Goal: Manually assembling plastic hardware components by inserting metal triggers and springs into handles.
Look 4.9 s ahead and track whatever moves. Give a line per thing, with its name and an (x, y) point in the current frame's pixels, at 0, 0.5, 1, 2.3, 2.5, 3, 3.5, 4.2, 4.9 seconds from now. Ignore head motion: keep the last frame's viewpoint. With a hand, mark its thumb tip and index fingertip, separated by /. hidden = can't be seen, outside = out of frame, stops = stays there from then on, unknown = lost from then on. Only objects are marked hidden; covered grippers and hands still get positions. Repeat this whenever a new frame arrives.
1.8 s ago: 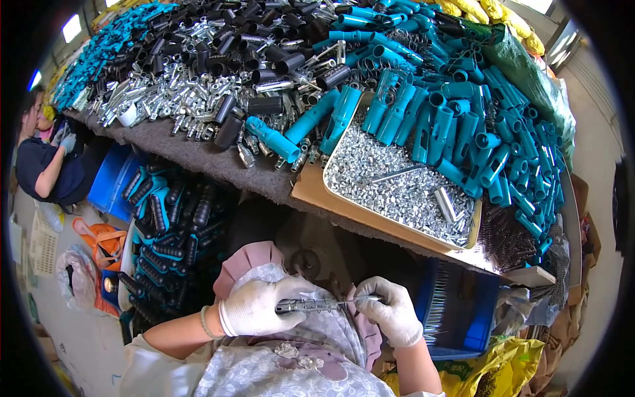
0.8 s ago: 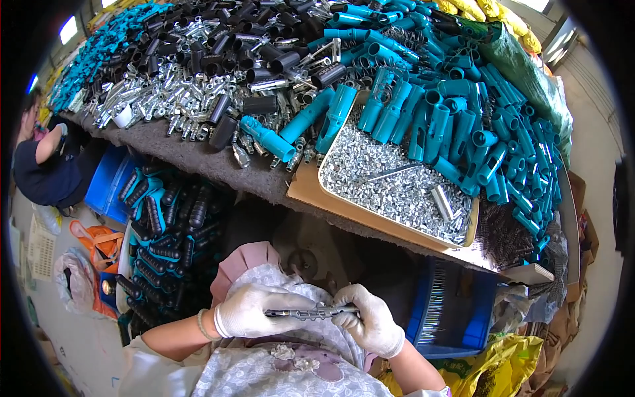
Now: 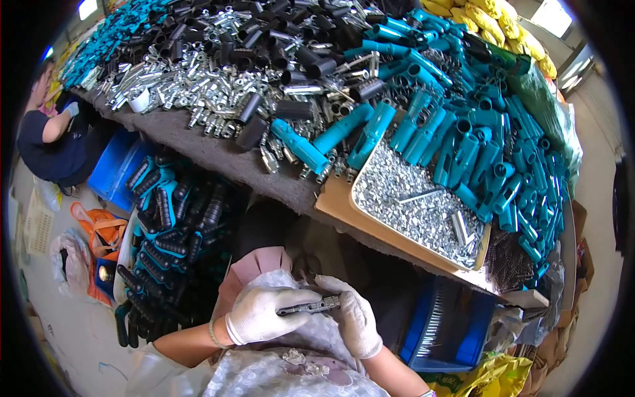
silver metal valve assembly: (311, 307) (283, 285) (281, 273) (294, 326) (295, 329) (345, 326) (346, 323) (338, 325) (321, 317)
teal slotted plastic tube: (300, 146) (292, 145) (385, 180) (328, 328) (323, 332) (342, 326) (342, 324) (333, 325) (313, 318)
left hand: (304, 318)/(312, 298) (278, 297)/(285, 276) (276, 283)/(283, 265) (311, 340)/(332, 313) (315, 351)/(332, 320) (328, 340)/(346, 318) (325, 334)/(342, 313) (320, 335)/(334, 317) (304, 330)/(318, 307)
right hand: (346, 291)/(322, 279) (308, 172)/(319, 151) (402, 182)/(412, 166) (334, 336)/(331, 318) (330, 337)/(326, 308) (465, 252)/(467, 246) (465, 250)/(466, 248) (359, 305)/(362, 301) (339, 324)/(339, 318)

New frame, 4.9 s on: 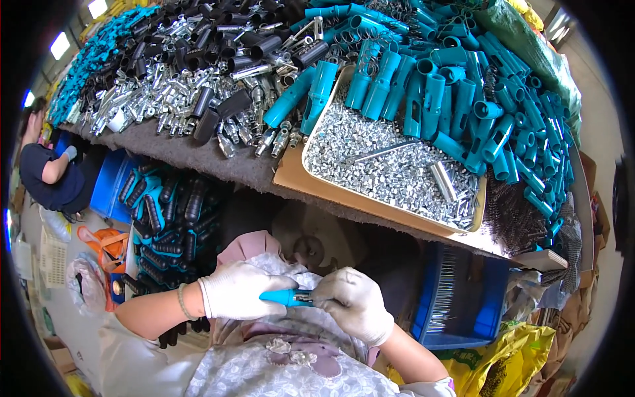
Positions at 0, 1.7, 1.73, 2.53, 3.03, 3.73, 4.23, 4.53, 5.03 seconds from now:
silver metal valve assembly: (303, 297) (318, 276) (318, 276) hidden hidden (318, 263) (265, 287) (231, 279) (182, 265)
teal slotted plastic tube: (291, 298) (313, 276) (313, 276) (307, 283) (307, 282) (312, 262) (298, 228) (267, 226) (186, 207)
black plastic sleeve: (201, 101) (201, 101) (201, 101) (201, 101) (201, 101) (201, 101) (201, 101) (201, 101) (199, 120)
left hand: (285, 311)/(298, 286) (306, 294)/(308, 262) (306, 294)/(309, 262) (300, 286)/(315, 244) (308, 300)/(313, 245) (296, 284)/(301, 254) (284, 258)/(292, 231) (254, 252)/(263, 226) (167, 224)/(198, 214)
right hand: (322, 302)/(320, 297) (402, 179)/(411, 174) (402, 179)/(410, 175) (317, 285)/(324, 268) (329, 288)/(322, 269) (428, 176)/(428, 171) (301, 251)/(306, 245) (266, 237)/(276, 224) (214, 108)/(206, 103)

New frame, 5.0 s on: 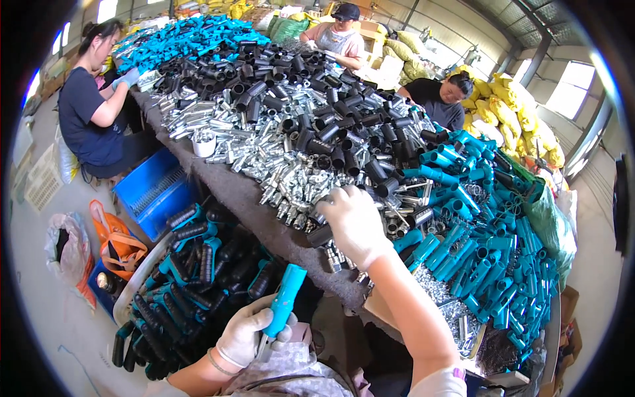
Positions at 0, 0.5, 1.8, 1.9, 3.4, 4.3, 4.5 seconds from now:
teal slotted plastic tube: (285, 299) (292, 311) (381, 377) (382, 376) (370, 333) (343, 343) (335, 360)
black plastic sleeve: (328, 234) (334, 266) (393, 377) (393, 377) (359, 332) (349, 342) (348, 361)
dark coil spring: hidden hidden hidden hidden (382, 330) (373, 336) (379, 357)
teal pistol-grip handle: hidden hidden hidden hidden (504, 178) (493, 317) (418, 376)
left hand: (268, 310)/(285, 304) (279, 323)/(289, 307) (378, 393)/(389, 370) (379, 391)/(387, 370) (350, 350)/(354, 323) (345, 364)/(345, 329) (337, 380)/(347, 349)
right hand: (333, 221)/(326, 211) (336, 274)/(345, 236) (469, 352)/(473, 350) (474, 354)/(477, 353) (513, 183)/(511, 182) (498, 325)/(494, 291) (432, 376)/(416, 356)

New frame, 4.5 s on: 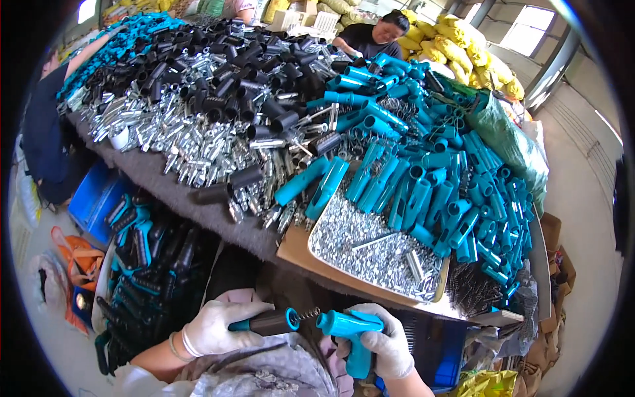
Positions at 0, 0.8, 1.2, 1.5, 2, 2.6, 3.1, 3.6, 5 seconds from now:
teal slotted plastic tube: (258, 323) (250, 365) (265, 352) (259, 345) (261, 348) (247, 358) (229, 318) (239, 334) (282, 326)
black plastic sleeve: (272, 323) (279, 370) (292, 355) (288, 355) (288, 351) (265, 360) (242, 312) (252, 329) hidden
teal pistol-grip handle: (355, 335) (357, 353) (342, 365) (357, 348) (334, 362) (321, 360) (291, 308) (288, 318) (333, 341)
left hand: (266, 346)/(268, 308) (259, 375)/(279, 361) (257, 368)/(286, 334) (265, 370)/(280, 342) (261, 359)/(282, 334) (247, 350)/(257, 335) (239, 327)/(237, 315) (253, 340)/(252, 331) (222, 284)/(227, 280)
right hand: (368, 335)/(352, 309) (332, 368)/(306, 381) (327, 379)/(324, 345) (335, 362)/(316, 359) (325, 367)/(312, 343) (347, 327)/(333, 320) (320, 339)/(312, 310) (313, 357)/(308, 346) (270, 335)/(274, 302)

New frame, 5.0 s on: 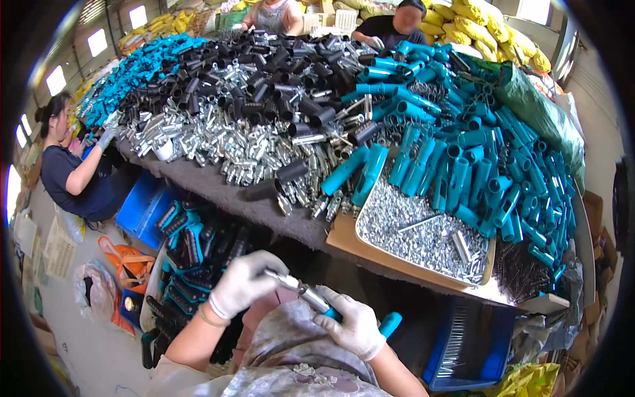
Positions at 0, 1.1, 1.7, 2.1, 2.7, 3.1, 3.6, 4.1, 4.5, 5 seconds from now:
silver metal valve assembly: (296, 287) (324, 320) (329, 335) (335, 335) (325, 314) (333, 316) (356, 306) hidden hidden hidden
teal slotted plastic tube: (331, 314) (349, 333) hidden hidden (355, 327) (364, 329) hidden hidden hidden hidden
teal pistol-grip handle: (382, 328) (411, 339) hidden hidden (419, 328) (404, 336) (380, 348) (324, 323) (321, 329) (336, 315)
left hand: (273, 272)/(278, 268) (302, 314)/(309, 307) (308, 343)/(326, 337) (311, 338)/(330, 332) (318, 322)/(321, 307) (321, 327)/(328, 304) (326, 331)/(338, 294) (335, 326)/(337, 307) (336, 325)/(330, 311) (343, 321)/(338, 306)
right hand: (319, 322)/(325, 290) (335, 336)/(337, 316) (339, 349)/(334, 333) (342, 347)/(336, 335) (338, 336)/(339, 314) (345, 338)/(340, 323) (368, 336)/(354, 327) (356, 296)/(353, 290) (327, 298)/(328, 291) (339, 298)/(340, 290)

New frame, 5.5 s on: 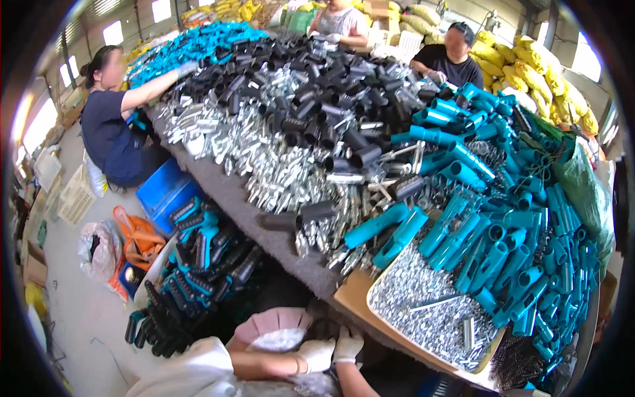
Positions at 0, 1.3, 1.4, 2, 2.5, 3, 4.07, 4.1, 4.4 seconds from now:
teal pistol-grip handle: hidden (331, 338) (286, 303) (181, 179) (200, 195) (190, 202) hidden hidden hidden
silver metal valve stem: hidden hidden hidden hidden hidden hidden (320, 161) (308, 172) (306, 329)
short silver metal tube: hidden hidden hidden hidden hidden hidden (359, 216) (348, 239) hidden
left hand: (335, 355)/(334, 347) (316, 345)/(324, 333) (274, 323)/(282, 299) (183, 190)/(179, 171) (194, 201)/(197, 185) (185, 208)/(184, 197) (302, 188)/(307, 155) (301, 210)/(307, 172) (302, 337)/(315, 321)
right hand: (346, 328)/(347, 322) (366, 323)/(365, 316) (377, 336)/(372, 332) (361, 352)/(356, 349) (341, 351)/(337, 347) (369, 250)/(365, 241) (369, 229)/(379, 210) (360, 251)/(369, 234) (301, 338)/(311, 321)

